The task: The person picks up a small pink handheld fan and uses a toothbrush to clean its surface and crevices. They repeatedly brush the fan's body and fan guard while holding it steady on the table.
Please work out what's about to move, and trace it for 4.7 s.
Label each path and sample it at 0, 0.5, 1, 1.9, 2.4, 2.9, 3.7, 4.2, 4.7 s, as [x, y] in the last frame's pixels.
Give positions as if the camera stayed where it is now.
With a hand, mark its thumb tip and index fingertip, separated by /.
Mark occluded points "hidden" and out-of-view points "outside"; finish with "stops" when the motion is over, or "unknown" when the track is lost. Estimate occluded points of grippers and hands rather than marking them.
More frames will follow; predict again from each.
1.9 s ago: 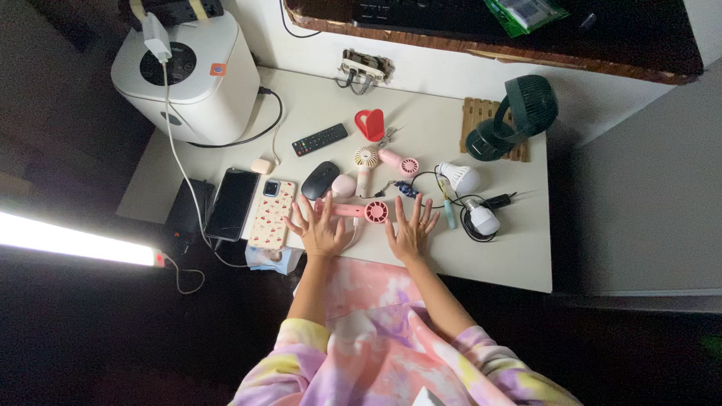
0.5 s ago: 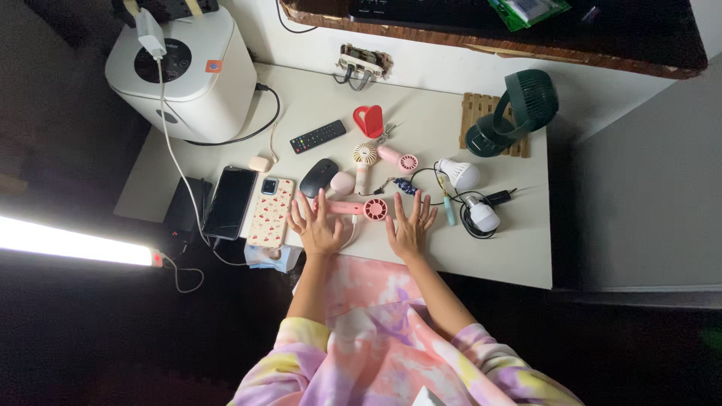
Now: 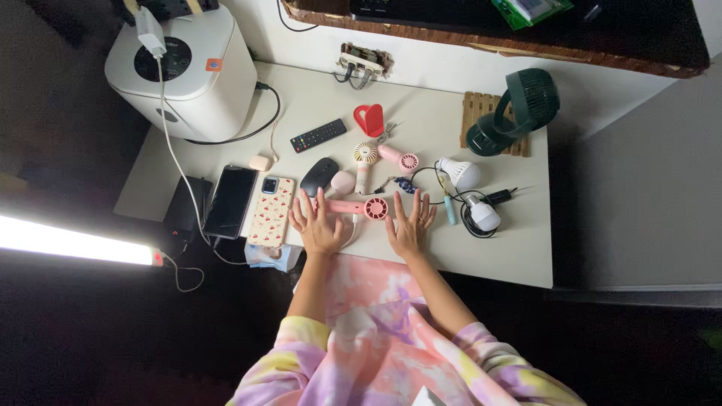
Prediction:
coral pink handheld fan with base: [359, 208] [359, 208] [359, 208] [363, 209] [365, 211] [367, 211] [335, 138] [336, 129] [342, 129]
white charging cable: [205, 238] [205, 238] [205, 238] [208, 244] [205, 241] [204, 243] [205, 229] [205, 224] [204, 222]
left hand: [340, 218]/[319, 190] [339, 219]/[317, 190] [335, 221]/[323, 192] [350, 218]/[354, 196] [351, 217]/[354, 205] [360, 219]/[358, 205] [337, 149]/[329, 136] [341, 136]/[333, 124] [346, 135]/[338, 126]
right hand: [387, 218]/[397, 193] [379, 224]/[392, 196] [379, 230]/[398, 204] [355, 222]/[354, 218] [361, 219]/[358, 224] [367, 216]/[369, 212] [368, 217]/[365, 219] stops

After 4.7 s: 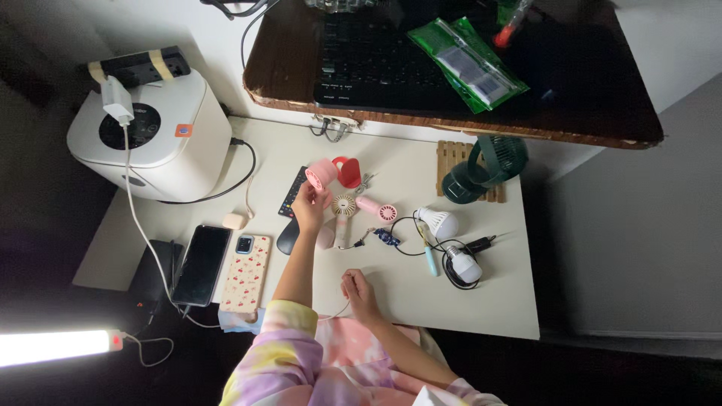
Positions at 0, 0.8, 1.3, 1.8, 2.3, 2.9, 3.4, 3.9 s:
small light pink handheld fan: [377, 209] [377, 209] [382, 213] [354, 192] [323, 243] [314, 261] [303, 263] [283, 258]
white charging cable: [174, 302] [177, 303] [173, 307] [177, 316] [160, 331] [151, 339] [156, 330] [166, 314]
left hand: [324, 190]/[316, 182] [371, 221]/[383, 210] [381, 212]/[381, 205] [362, 201]/[366, 192] [308, 249]/[324, 239] [307, 270]/[315, 251] [299, 278]/[301, 258] [285, 272]/[275, 255]
right hand: [346, 278]/[344, 282] [353, 275]/[347, 279] [352, 274]/[347, 277] [360, 265]/[350, 262] [331, 271]/[332, 260] [319, 283]/[320, 273] [307, 284]/[309, 276] [295, 247]/[293, 252]

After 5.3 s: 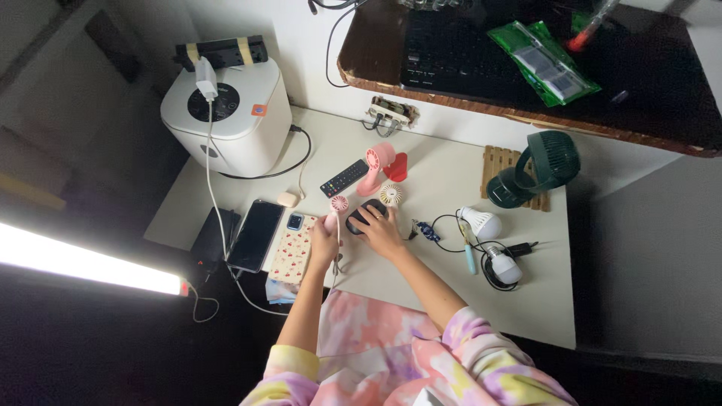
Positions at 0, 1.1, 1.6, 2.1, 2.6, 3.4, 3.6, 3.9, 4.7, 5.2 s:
small light pink handheld fan: [335, 212] [350, 206] [347, 209] [348, 207] [352, 213] [362, 213] [359, 214] [349, 215] [342, 210] [333, 207]
black computer mouse: [365, 215] [381, 219] stops
left hand: [337, 224]/[328, 216] [345, 217]/[339, 209] [336, 217]/[334, 210] [341, 223]/[353, 223] [349, 235]/[357, 226] [333, 230]/[348, 227] [337, 234]/[346, 226] [332, 232]/[340, 233] [340, 250]/[338, 243] [334, 262]/[332, 255]
right hand: [359, 237]/[351, 220] [393, 259]/[394, 241] [398, 260]/[403, 240] [357, 236]/[363, 223] [353, 229]/[357, 219] [369, 224]/[360, 212] [363, 225]/[354, 216] [344, 227]/[343, 220] [332, 225]/[339, 220] [336, 222]/[342, 204]

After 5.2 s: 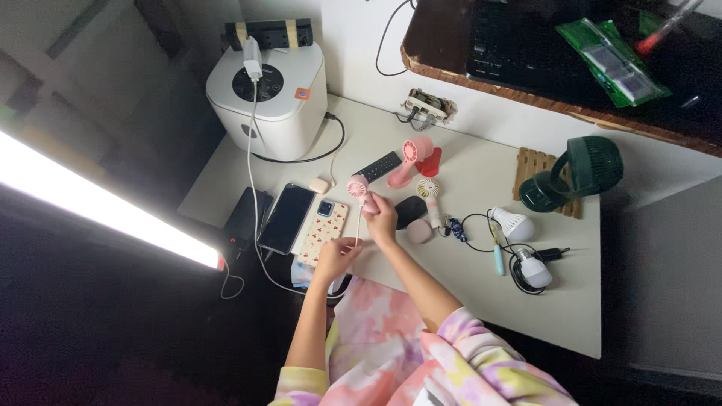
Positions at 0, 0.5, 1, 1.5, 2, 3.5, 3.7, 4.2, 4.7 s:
light blue toothbrush: [498, 253] [498, 253] [498, 253] [498, 253] [498, 253] [500, 248] [496, 247] [499, 251] [467, 213]
left hand: [360, 249]/[358, 242] [371, 254]/[368, 239] [367, 242]/[367, 237] [370, 239]/[366, 229] [365, 238]/[361, 226] [412, 246]/[400, 229] [417, 247]/[408, 228] stops
right hand: [363, 210]/[371, 193] [376, 204]/[373, 186] [376, 203]/[368, 187] [375, 203]/[368, 186] [403, 220]/[403, 196] [481, 265]/[485, 249] [483, 262]/[485, 248] [493, 270]/[494, 252] [449, 230]/[448, 216]

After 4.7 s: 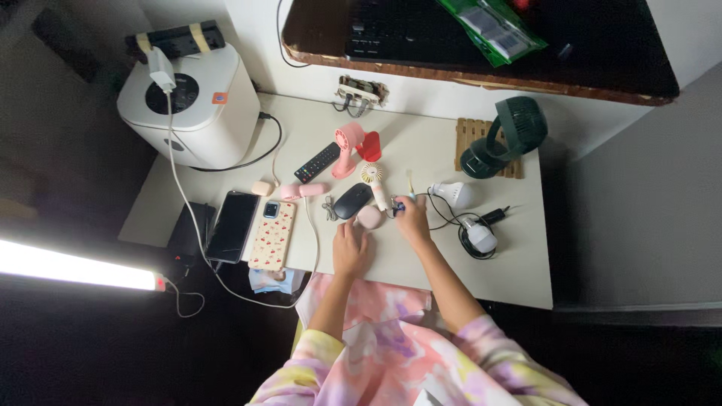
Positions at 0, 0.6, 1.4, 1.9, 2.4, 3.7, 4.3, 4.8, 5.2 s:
pink earbud case: [369, 217] [369, 217] [371, 221] [372, 239] [372, 243] [373, 247] [369, 241] stops
light blue toothbrush: [412, 193] [391, 183] [385, 207] [394, 226] [393, 242] [390, 252] [398, 226] [397, 246] [409, 238]
left hand: [365, 234]/[354, 216] [368, 237]/[356, 215] [371, 243]/[357, 218] [376, 250]/[362, 230] [375, 254]/[362, 233] [375, 256]/[365, 236] [368, 252]/[358, 225] stops
right hand: [401, 212]/[398, 199] [379, 200]/[386, 197] [366, 230]/[377, 210] [375, 246]/[383, 226] [378, 244]/[392, 227] [375, 255]/[389, 236] [400, 234]/[399, 221] [393, 243]/[394, 237] [406, 238]/[409, 232]

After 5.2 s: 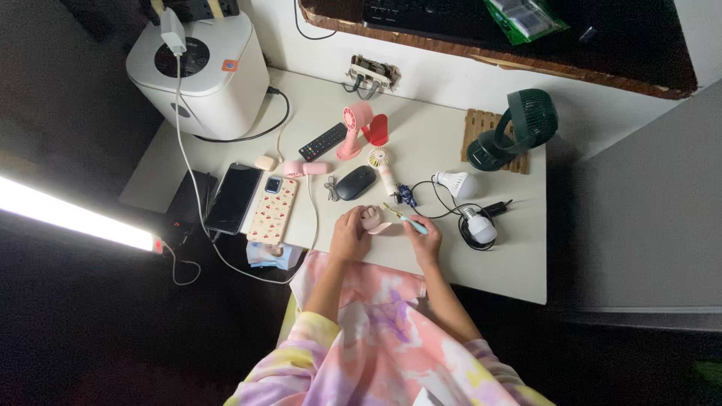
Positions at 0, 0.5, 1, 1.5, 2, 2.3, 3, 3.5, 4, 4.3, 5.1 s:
light blue toothbrush: [410, 222] [407, 226] [401, 226] [393, 231] [382, 232] [389, 237] [381, 231] [382, 230] [385, 231] stops
right hand: [406, 224]/[410, 218] [402, 228]/[402, 221] [398, 228]/[399, 221] [386, 228]/[388, 225] [378, 233]/[381, 227] [383, 232]/[384, 231] [377, 232]/[380, 225] [378, 231]/[381, 224] [382, 232]/[382, 222] stops

